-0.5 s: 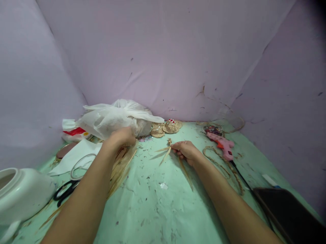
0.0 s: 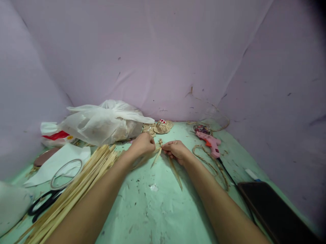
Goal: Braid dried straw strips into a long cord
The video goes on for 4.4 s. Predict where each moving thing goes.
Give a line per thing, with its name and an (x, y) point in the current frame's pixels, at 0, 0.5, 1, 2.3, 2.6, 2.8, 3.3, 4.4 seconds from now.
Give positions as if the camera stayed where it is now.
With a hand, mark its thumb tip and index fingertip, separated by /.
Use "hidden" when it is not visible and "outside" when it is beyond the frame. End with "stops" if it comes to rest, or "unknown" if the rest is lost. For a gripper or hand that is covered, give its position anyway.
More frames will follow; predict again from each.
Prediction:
dried straw strip: (140, 163) (146, 175) (146, 173) (145, 175) (144, 178) (143, 177) (137, 174) (167, 180)
left hand: (153, 148)/(154, 150) (157, 145)/(155, 148) (159, 146)/(156, 148) (156, 145)/(152, 146) (157, 144)/(155, 145) (159, 150)/(159, 150) stops

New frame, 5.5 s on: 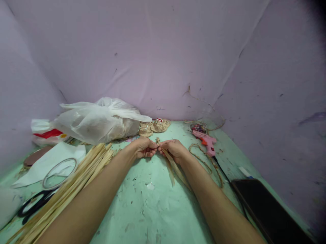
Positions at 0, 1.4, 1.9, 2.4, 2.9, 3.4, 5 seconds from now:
dried straw strip: (179, 175) (173, 178) (173, 184) (170, 177) (158, 172) (161, 182) (142, 177)
left hand: (157, 147)/(159, 148) (159, 150)/(157, 148) (159, 149)/(155, 146) (157, 147)/(152, 147) (154, 151)/(153, 150) (165, 159)/(165, 158) (157, 150)/(151, 150)
right hand: (159, 147)/(158, 147) (163, 150)/(161, 150) (160, 153)/(160, 150) (166, 140)/(164, 140) (157, 149)/(157, 152) (160, 149)/(160, 148) (163, 144)/(161, 146)

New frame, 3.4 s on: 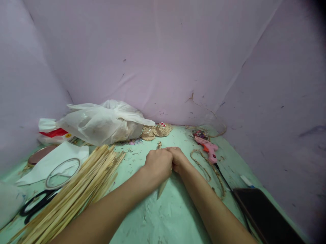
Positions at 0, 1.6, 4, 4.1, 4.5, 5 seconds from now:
dried straw strip: (163, 186) (144, 181) hidden (143, 182) stops
long dried straw strip: hidden hidden (176, 174) (212, 179) (167, 158) (164, 159)
left hand: (168, 164)/(168, 163) (160, 154)/(154, 154) unknown
right hand: (163, 153)/(163, 153) (166, 148)/(164, 150) (165, 128)/(171, 131) (176, 138)/(179, 137) (167, 150)/(164, 150) (166, 157)/(162, 156)

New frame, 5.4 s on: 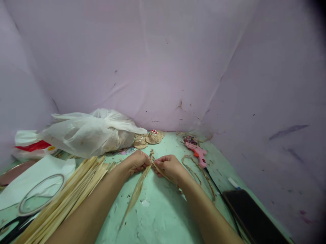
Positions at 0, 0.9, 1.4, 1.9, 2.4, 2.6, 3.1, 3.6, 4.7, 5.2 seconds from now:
dried straw strip: (136, 193) (136, 194) (137, 195) (131, 193) (133, 196) (130, 197) (130, 189) (126, 192) hidden hidden
long dried straw strip: (172, 183) (173, 184) (182, 202) (177, 199) (167, 200) (166, 202) (173, 201) (180, 201) (132, 206) (128, 206)
left hand: (151, 164)/(147, 163) (151, 165)/(146, 164) (149, 165)/(148, 165) (149, 164)/(147, 165) (148, 164)/(147, 168) (149, 168)/(146, 169) (145, 155)/(146, 157) (150, 164)/(149, 166) unknown

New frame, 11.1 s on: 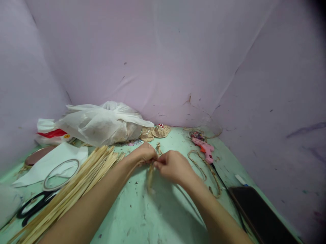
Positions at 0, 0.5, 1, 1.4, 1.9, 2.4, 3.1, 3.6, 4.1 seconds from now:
left hand: (157, 159)/(154, 158) (155, 162)/(155, 164) (163, 169)/(161, 166) (162, 157)/(162, 162) (158, 161)/(156, 162) (156, 163)/(154, 162) (157, 164)/(157, 165) (159, 166)/(158, 163) (164, 162)/(160, 165)
right hand: (159, 163)/(160, 166) (159, 162)/(159, 164) (162, 162)/(163, 162) (160, 160)/(161, 162) (166, 165)/(165, 164) (157, 173)/(156, 173) (159, 162)/(159, 165) stops

